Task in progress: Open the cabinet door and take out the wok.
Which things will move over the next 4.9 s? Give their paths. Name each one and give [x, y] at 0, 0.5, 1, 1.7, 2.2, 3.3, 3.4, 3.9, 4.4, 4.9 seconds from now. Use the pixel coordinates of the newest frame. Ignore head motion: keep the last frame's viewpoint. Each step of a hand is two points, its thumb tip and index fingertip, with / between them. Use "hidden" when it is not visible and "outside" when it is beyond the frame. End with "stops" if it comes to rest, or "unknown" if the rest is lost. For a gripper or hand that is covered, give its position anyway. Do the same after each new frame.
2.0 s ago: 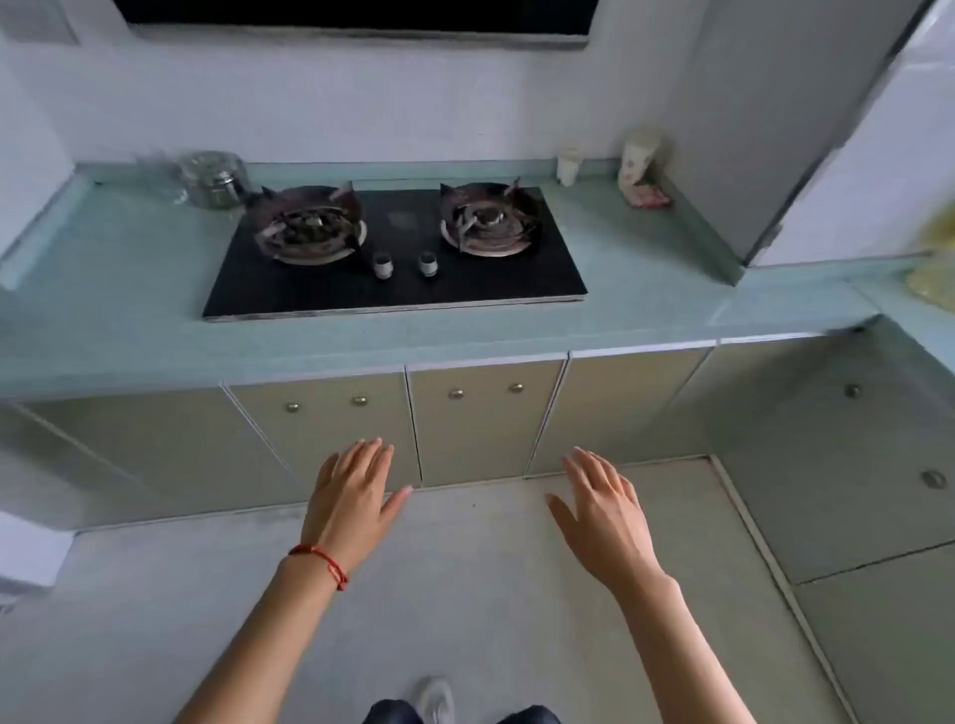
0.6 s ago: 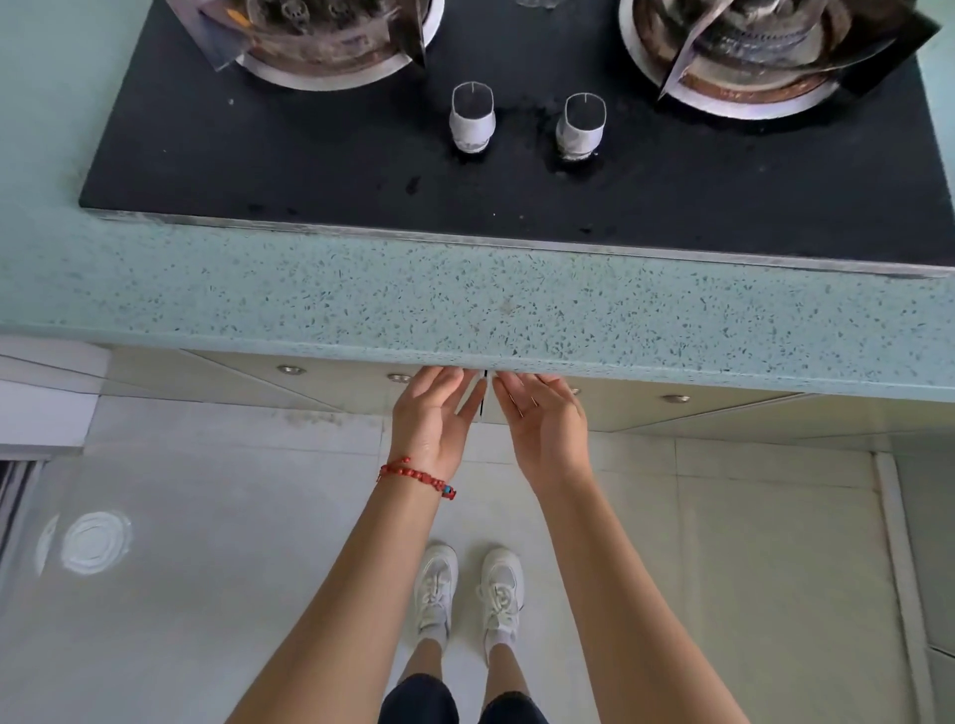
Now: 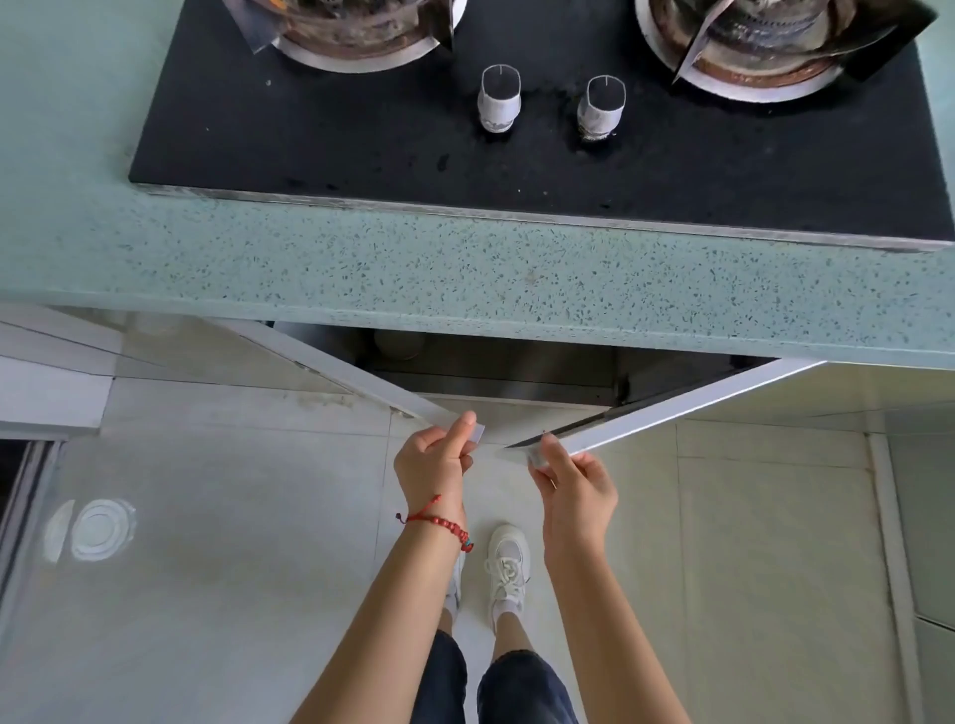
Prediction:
cabinet door with two round metal fittings: [351, 379] [318, 410] [307, 437] [282, 432] [337, 416] stops
cabinet door with two round metal fittings: [664, 406] [687, 497] [722, 598] [744, 626] [748, 432] stops
black wok with long handle: hidden [424, 373] [424, 373] [424, 373] [424, 373] [424, 373] [424, 373] [424, 373] [450, 357] [443, 349]
left hand: [466, 412]/[471, 432] [398, 530]/[394, 556] [286, 606]/[281, 607] [178, 668]/[160, 644] [350, 708]/[342, 641] [463, 411]/[448, 394] [467, 396]/[454, 380] [472, 377]/[459, 362] [468, 350]/[459, 341] [476, 333]/[470, 350]
right hand: [544, 438]/[558, 464] [589, 536]/[598, 568] [700, 643]/[707, 669] outside/[783, 716] outside/[608, 652] [529, 409]/[544, 394] [524, 395]/[538, 381] [498, 313]/[512, 296] [480, 335]/[485, 336] [474, 363]/[480, 359]

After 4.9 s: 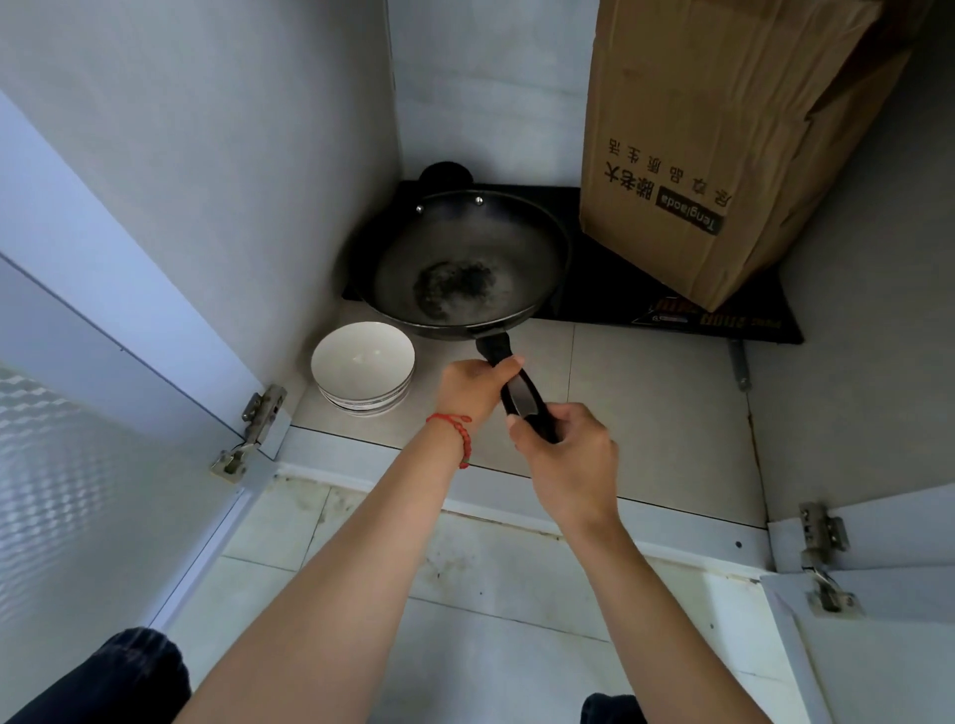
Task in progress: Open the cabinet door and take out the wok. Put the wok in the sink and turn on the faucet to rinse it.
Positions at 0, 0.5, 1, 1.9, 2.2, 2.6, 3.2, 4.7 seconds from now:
black wok with long handle: [466, 264] [462, 263] [492, 249] hidden hidden hidden hidden hidden
left hand: [523, 354]/[506, 389] [511, 360]/[516, 377] [522, 386]/[532, 392] unknown
right hand: [515, 411]/[530, 407] [490, 387]/[482, 404] [500, 422]/[494, 433] unknown

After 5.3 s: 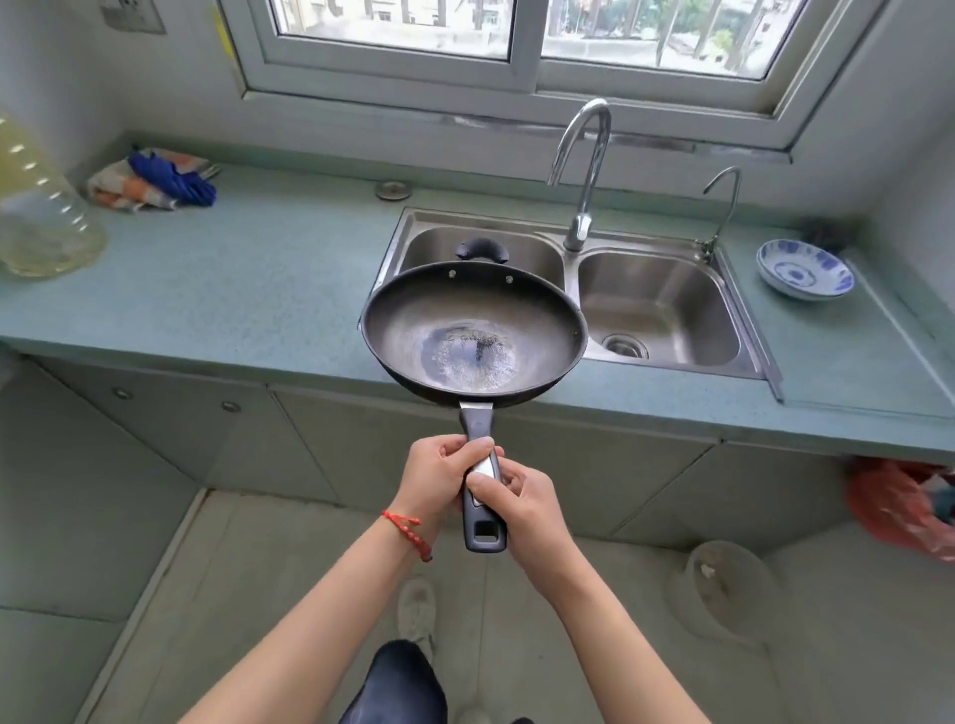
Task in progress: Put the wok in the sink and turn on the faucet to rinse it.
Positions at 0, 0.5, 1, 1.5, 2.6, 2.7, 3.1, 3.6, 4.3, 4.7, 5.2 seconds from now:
black wok with long handle: [475, 331] [478, 242] [481, 249] [478, 253] [494, 253] [496, 253] [499, 255] [498, 256] [486, 267] [479, 263] [478, 244]
left hand: [496, 441]/[504, 455] [483, 330]/[491, 339] [488, 321]/[496, 328] [493, 294]/[488, 334] [499, 303]/[495, 320] [499, 303]/[495, 319] [497, 304]/[492, 322] [498, 304]/[491, 324] [489, 311]/[492, 326] [490, 320]/[486, 329] [495, 313]/[494, 325]
right hand: [471, 483]/[467, 491] [466, 339]/[461, 339] [475, 320]/[467, 322] [473, 307]/[466, 312] [583, 239]/[578, 247] [580, 231]/[573, 238] [588, 235]/[585, 237] [592, 226]/[591, 224] [493, 296]/[496, 309] [469, 314]/[473, 316] [472, 320]/[479, 319]

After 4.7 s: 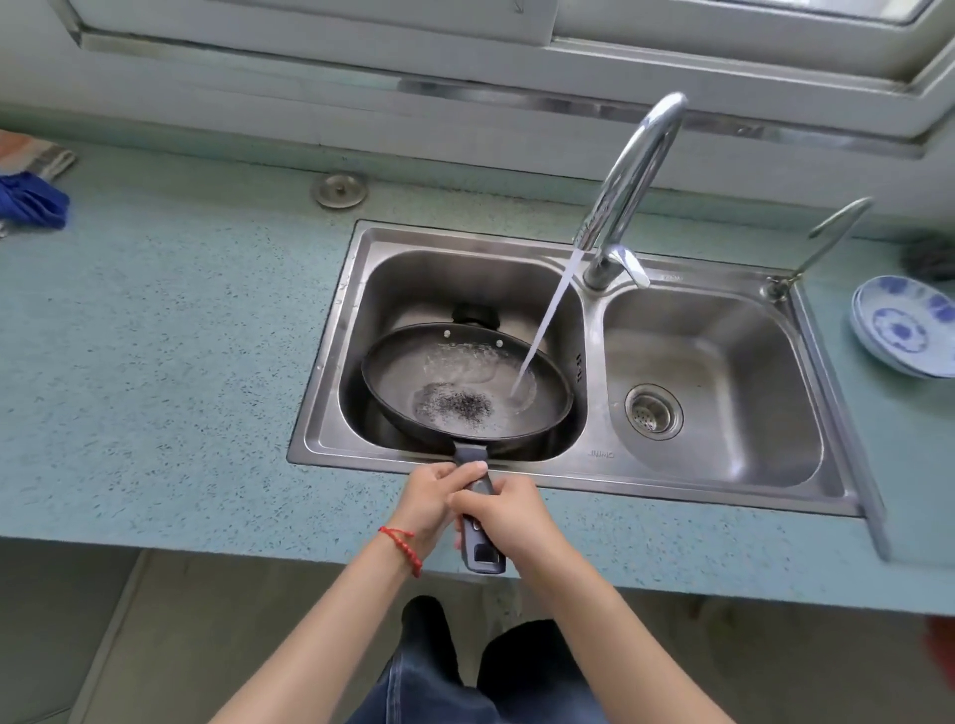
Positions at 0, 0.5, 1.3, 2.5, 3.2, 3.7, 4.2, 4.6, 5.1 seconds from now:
black wok with long handle: [467, 384] [465, 374] [455, 342] [436, 310] [492, 342] [481, 363] [505, 395] [529, 391] [540, 374]
left hand: [485, 467]/[479, 478] [494, 500]/[492, 500] [509, 523]/[503, 526] [541, 519]/[531, 514] [544, 516]/[532, 520] [540, 522]/[534, 527] [548, 520]/[543, 530] [570, 515]/[566, 522] [565, 493]/[562, 501]
right hand: [451, 505]/[459, 511] [457, 549]/[468, 556] [472, 588]/[467, 565] [524, 598]/[516, 588] [531, 585]/[519, 602] [525, 594]/[516, 609] [526, 583]/[521, 614] [550, 573]/[545, 601] [551, 551]/[545, 576]

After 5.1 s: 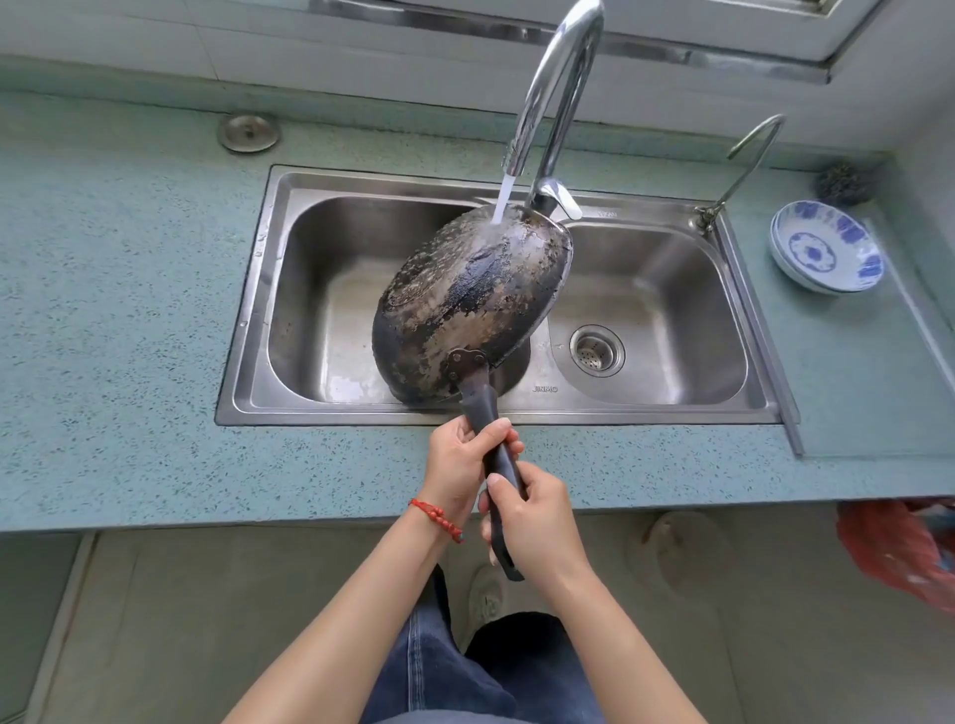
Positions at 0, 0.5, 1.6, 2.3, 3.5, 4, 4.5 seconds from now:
black wok with long handle: [472, 303] [466, 296] [452, 310] [466, 303] [399, 268] [379, 250] [382, 265]
left hand: [506, 421]/[503, 428] [508, 420]/[505, 427] [500, 427]/[501, 433] [510, 419]/[514, 424] [507, 409]/[508, 412] [503, 384]/[510, 386] [509, 405]/[500, 432]
right hand: [494, 476]/[488, 499] [493, 478]/[490, 499] [483, 485]/[479, 500] [499, 480]/[494, 496] [487, 453]/[491, 470] [490, 439]/[494, 487] [477, 471]/[492, 492]

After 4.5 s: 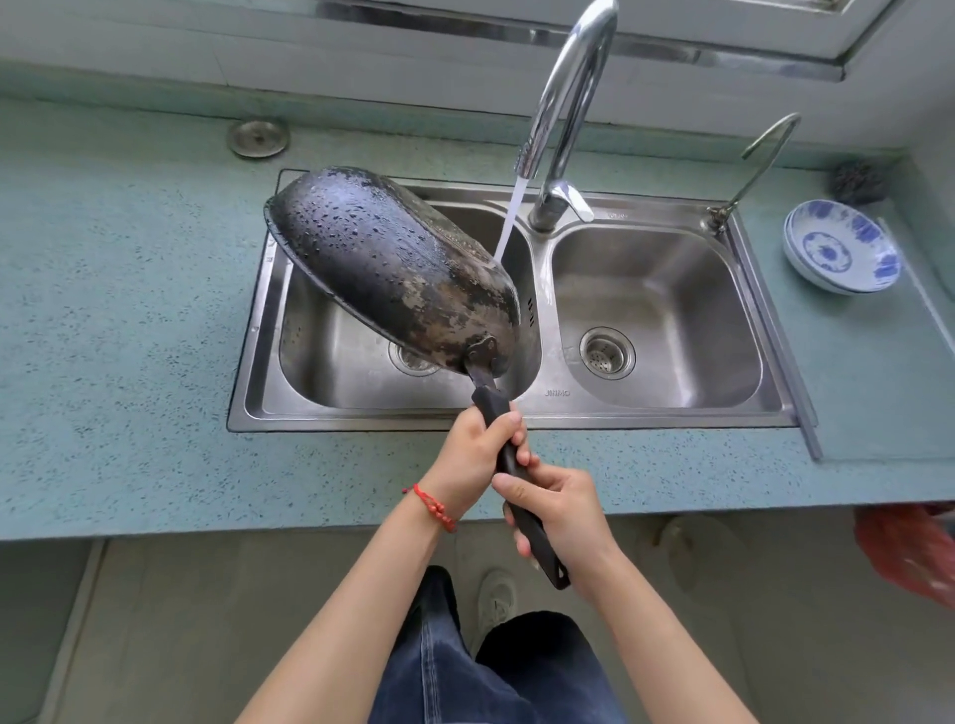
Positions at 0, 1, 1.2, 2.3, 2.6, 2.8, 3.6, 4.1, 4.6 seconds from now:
black wok with long handle: [395, 270] [415, 234] [412, 242] [441, 294] [441, 294] [435, 310] [431, 326] [426, 326] [415, 332]
left hand: [523, 411]/[516, 439] [503, 403]/[518, 412] [503, 406]/[506, 420] [496, 420]/[497, 430] [492, 418]/[494, 431] [489, 433]/[490, 448] [483, 440]/[484, 449] [472, 419]/[478, 434] [459, 406]/[452, 413]
right hand: [493, 478]/[508, 500] [499, 471]/[498, 499] [491, 493]/[495, 518] [481, 475]/[477, 504] [483, 470]/[474, 493] [481, 486]/[469, 513] [467, 483]/[462, 512] [458, 454]/[460, 489] [437, 426]/[439, 461]

